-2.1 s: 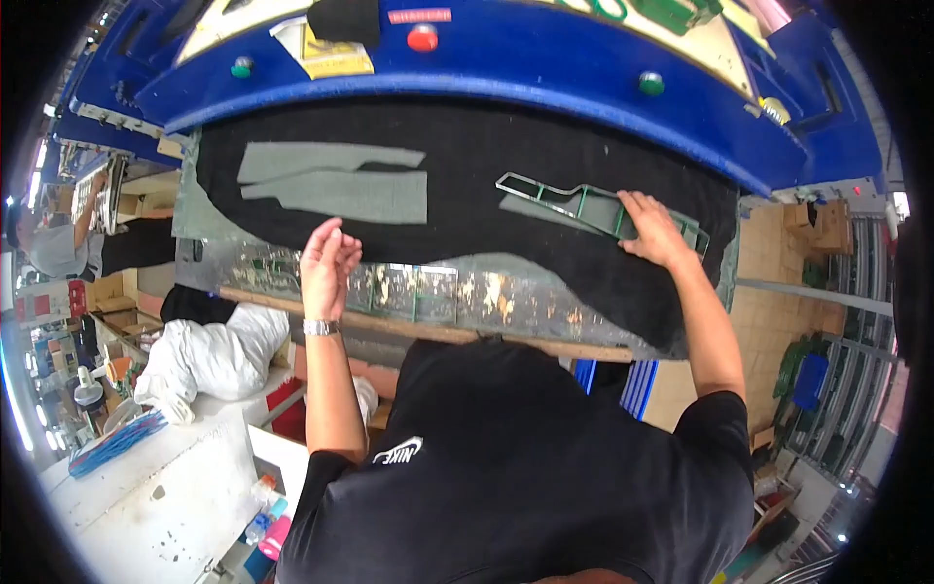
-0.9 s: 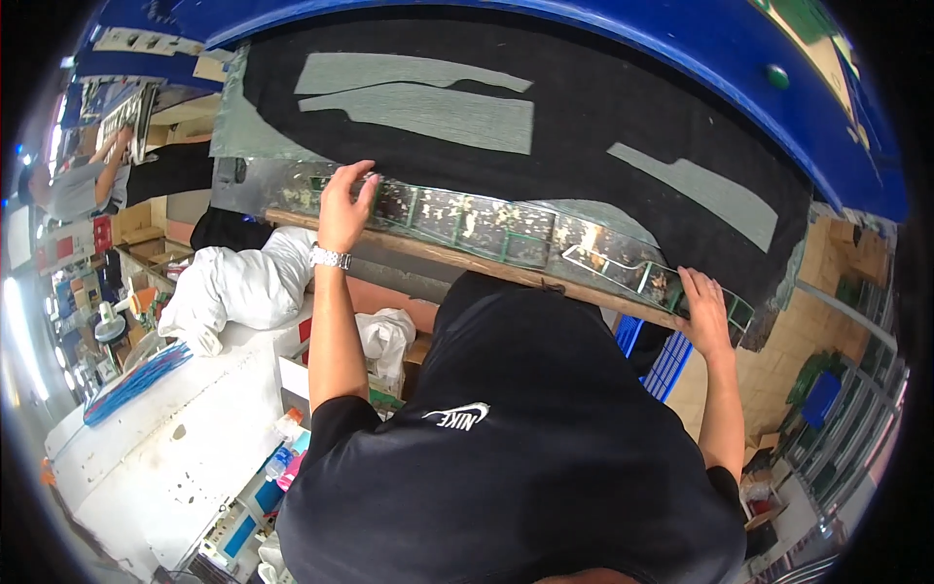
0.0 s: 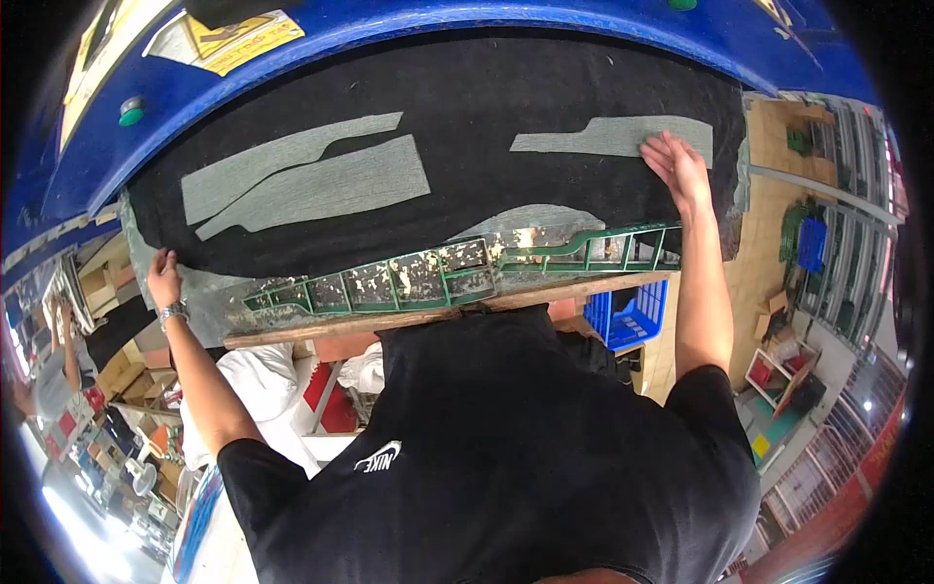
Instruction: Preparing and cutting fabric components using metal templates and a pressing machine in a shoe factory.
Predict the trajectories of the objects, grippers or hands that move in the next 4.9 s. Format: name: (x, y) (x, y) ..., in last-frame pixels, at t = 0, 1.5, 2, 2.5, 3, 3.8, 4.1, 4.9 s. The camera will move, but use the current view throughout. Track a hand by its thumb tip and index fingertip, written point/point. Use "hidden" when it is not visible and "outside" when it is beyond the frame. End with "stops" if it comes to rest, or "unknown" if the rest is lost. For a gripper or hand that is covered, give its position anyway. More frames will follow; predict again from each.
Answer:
large black fabric sheet: (467, 146) (351, 156) (336, 173) (375, 153) (375, 153) (464, 142) (464, 147) (488, 142)
left hand: (170, 249)/(164, 246) (166, 245)/(155, 260) (168, 280)/(168, 294) (182, 292)/(171, 292) (177, 293)/(177, 288) (264, 366)/(245, 353) (285, 359)/(266, 346) (307, 307)/(292, 286)
right hand: (668, 134)/(658, 134) (663, 171)/(666, 185) (660, 191)/(671, 196) (436, 312)/(439, 300) (437, 300)/(446, 290) (712, 82)/(727, 88) (709, 82)/(721, 96) (743, 131)/(750, 133)

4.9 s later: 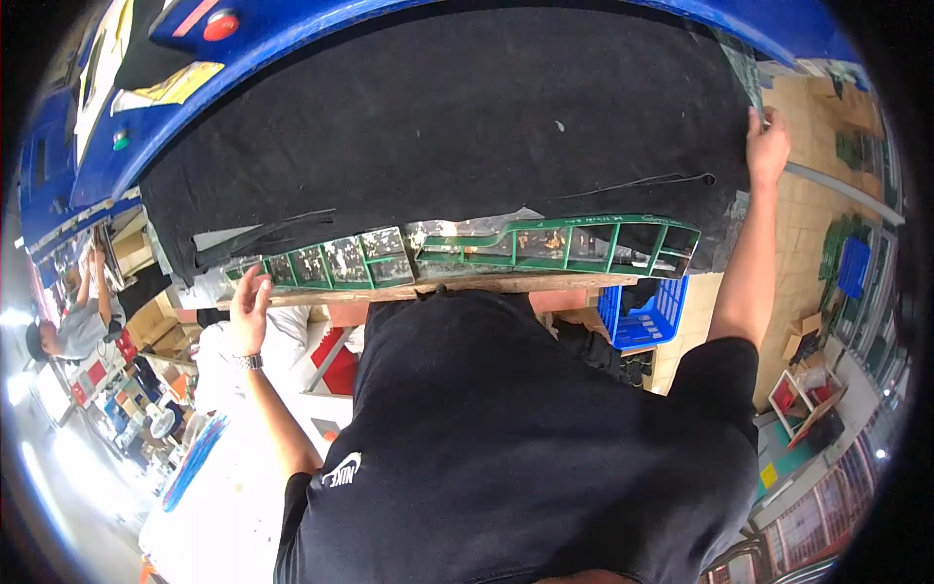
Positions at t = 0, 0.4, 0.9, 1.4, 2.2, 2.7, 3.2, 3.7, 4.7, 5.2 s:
green metal cutting die, tapered outline: (321, 264) (321, 264) (331, 256) (294, 297) (478, 108) (478, 108) (478, 108) (478, 108) (457, 102) (593, 59)
large black fabric sheet: (452, 124) (362, 145) (362, 145) (362, 145) (362, 145) (448, 157) (452, 159) (464, 161) (433, 193) (501, 153)
left hand: (265, 284)/(257, 266) (281, 290)/(275, 275) (249, 309)/(248, 297) (182, 290)/(178, 278) (376, 223)/(383, 221) (409, 201)/(411, 201) (389, 201)/(391, 211) (388, 222)/(392, 238) (353, 222)/(336, 222) (336, 256)/(330, 247)
right hand: (753, 107)/(764, 111) (402, 262)/(397, 249) (366, 283)/(372, 275) (368, 313)/(385, 300) (581, 49)/(587, 32) outside (599, 47)/(605, 23) (607, 167)/(611, 141) (559, 128)/(547, 64) (676, 119)/(682, 63)

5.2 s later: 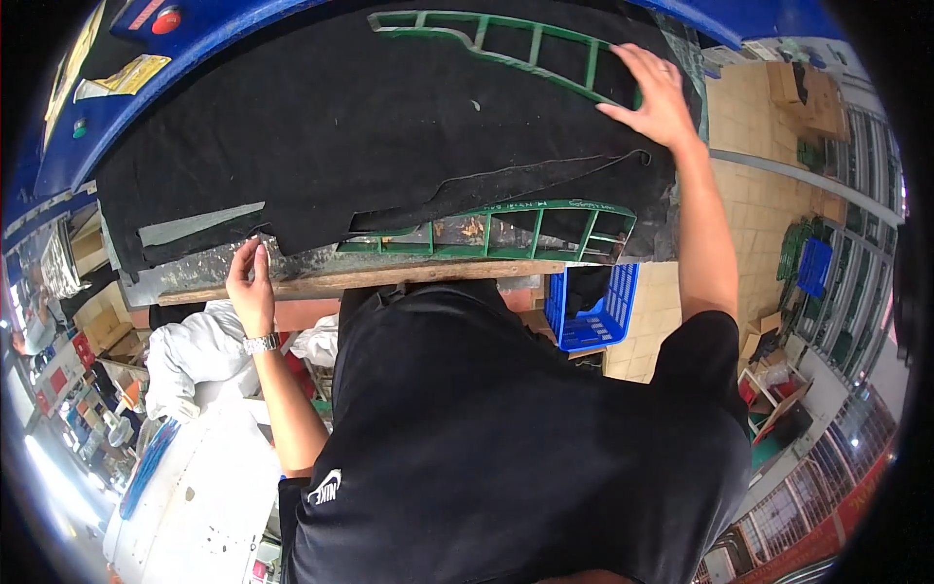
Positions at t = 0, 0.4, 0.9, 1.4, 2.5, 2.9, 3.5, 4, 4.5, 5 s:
green metal cutting die, tapered outline: (518, 47) (532, 38) (469, 68) (477, 76) (704, 153) (516, 17) (505, 64) (513, 64) (507, 64) (493, 56)
left hand: (263, 247)/(259, 238) (279, 218)/(276, 208) (321, 137)/(306, 122) (334, 116)/(303, 88) (350, 239)/(338, 193) (354, 167)/(334, 127) (391, 126)/(363, 94) (389, 115)/(360, 93) (381, 119)/(354, 94) (295, 273)/(280, 268)
right hand: (607, 106)/(614, 48) (604, 95)/(624, 42) (533, 91)/(531, 30) (635, 120)/(656, 96) (795, 208)/(832, 162) (571, 94)/outside (556, 72)/(571, 25) (643, 85)/(660, 74) (641, 82)/(659, 71) (673, 120)/(688, 111)

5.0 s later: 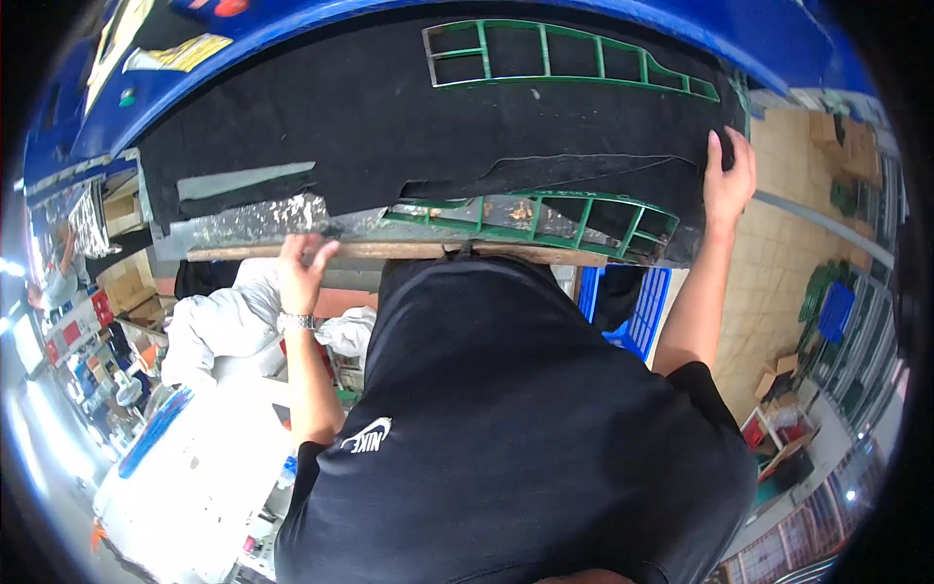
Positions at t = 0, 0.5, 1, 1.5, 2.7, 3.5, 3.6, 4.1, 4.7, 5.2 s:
green metal cutting die, stepped outline: (537, 220) (537, 220) (533, 200) (541, 198) (518, 260) stops
green metal cutting die, tapered outline: (569, 55) (569, 55) hidden hidden (574, 122) (571, 190) (559, 185) stops
tapered black cut fabric piece: hidden hidden hidden hidden (540, 121) (405, 105) (325, 131) (243, 15) hidden hidden
sliding press table with wooden edge: (423, 228) (414, 201) (389, 195) (395, 180) (376, 240) stops
left hand: (336, 246)/(321, 239) (365, 233)/(350, 213) (367, 227)/(352, 208) (367, 222)/(352, 202) (451, 106)/(441, 83) (308, 104)/(293, 4) (180, 145)/(141, 86) (196, 117)/(203, 103) (210, 26)/(220, 35) (228, 17)/(240, 23)
right hand: (712, 135)/(727, 127) (584, 33)/(586, 23) (572, 160)/(577, 157) (558, 175)/(569, 168) (587, 171)/(568, 86) (511, 178)/(501, 158) (494, 185)/(490, 175) unknown

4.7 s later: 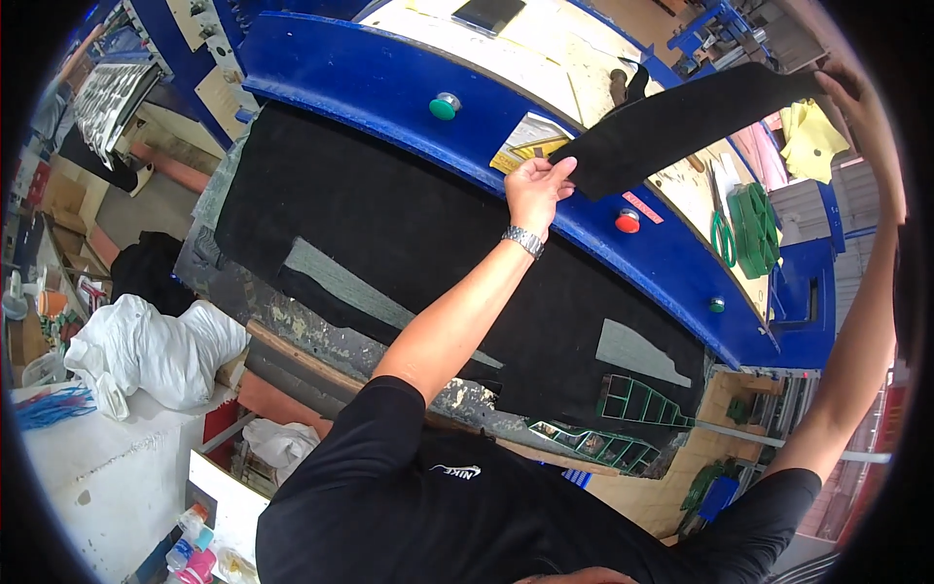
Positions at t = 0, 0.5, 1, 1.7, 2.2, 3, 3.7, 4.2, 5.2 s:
tapered black cut fabric piece: (679, 124) (679, 135) (662, 160) outside outside outside outside outside outside
left hand: (571, 160)/(558, 169) (571, 163)/(564, 174) (585, 212)/(575, 182) outside outside outside (411, 532)/(411, 527) (427, 535)/(434, 527) (455, 438)/(450, 434)
right hand: (822, 76)/(823, 67) (817, 103)/(825, 99) (790, 111)/(796, 100) (403, 489)/(344, 467) (345, 563)/(321, 556) (318, 568)/(318, 564) outside (360, 490)/(350, 480) (557, 458)/(564, 450)

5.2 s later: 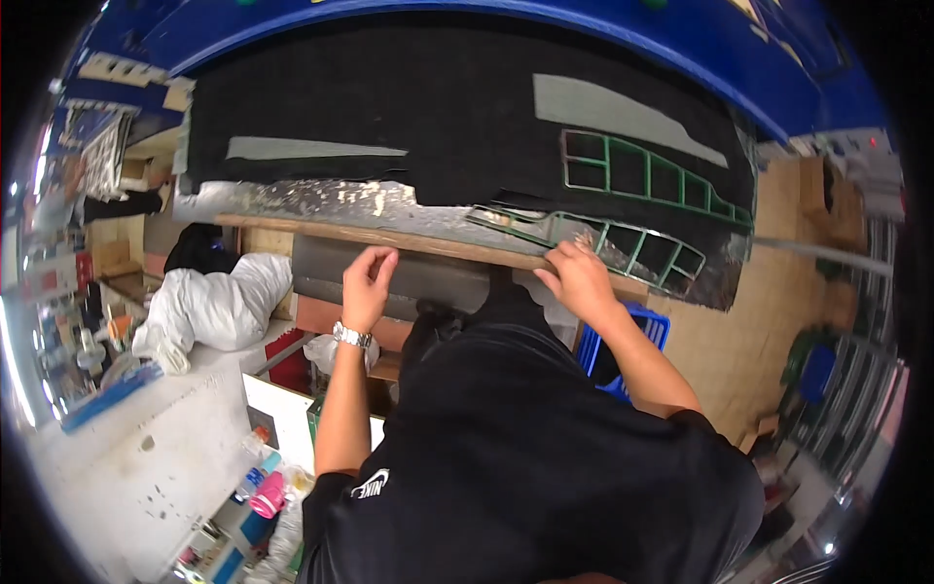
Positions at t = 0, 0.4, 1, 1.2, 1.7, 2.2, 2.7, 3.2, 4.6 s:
green metal cutting die, stepped outline: (598, 242) (602, 238) (629, 243) (617, 242) (425, 188) (211, 378) (224, 415) (265, 434) (288, 428)
green metal cutting die, tapered outline: (649, 178) (649, 178) (657, 179) (652, 176) (202, 274) (223, 400) (240, 413) (281, 430) (298, 425)
left hand: (394, 258)/(392, 257) (512, 193)/(510, 184) (641, 208)/(639, 161) (630, 215)/(634, 151) (261, 324)/(240, 286) (253, 398)/(237, 389) (255, 403)/(254, 402) (271, 414)/(284, 413) (402, 445)/(409, 433)
right hand: (542, 272)/(552, 262) (597, 265)/(602, 259) (587, 266)/(594, 263) (603, 267)/(611, 267) (486, 215)/(505, 221) (228, 382)/(233, 375) (241, 415)/(240, 409) (271, 430)/(267, 424) (294, 429)/(288, 426)

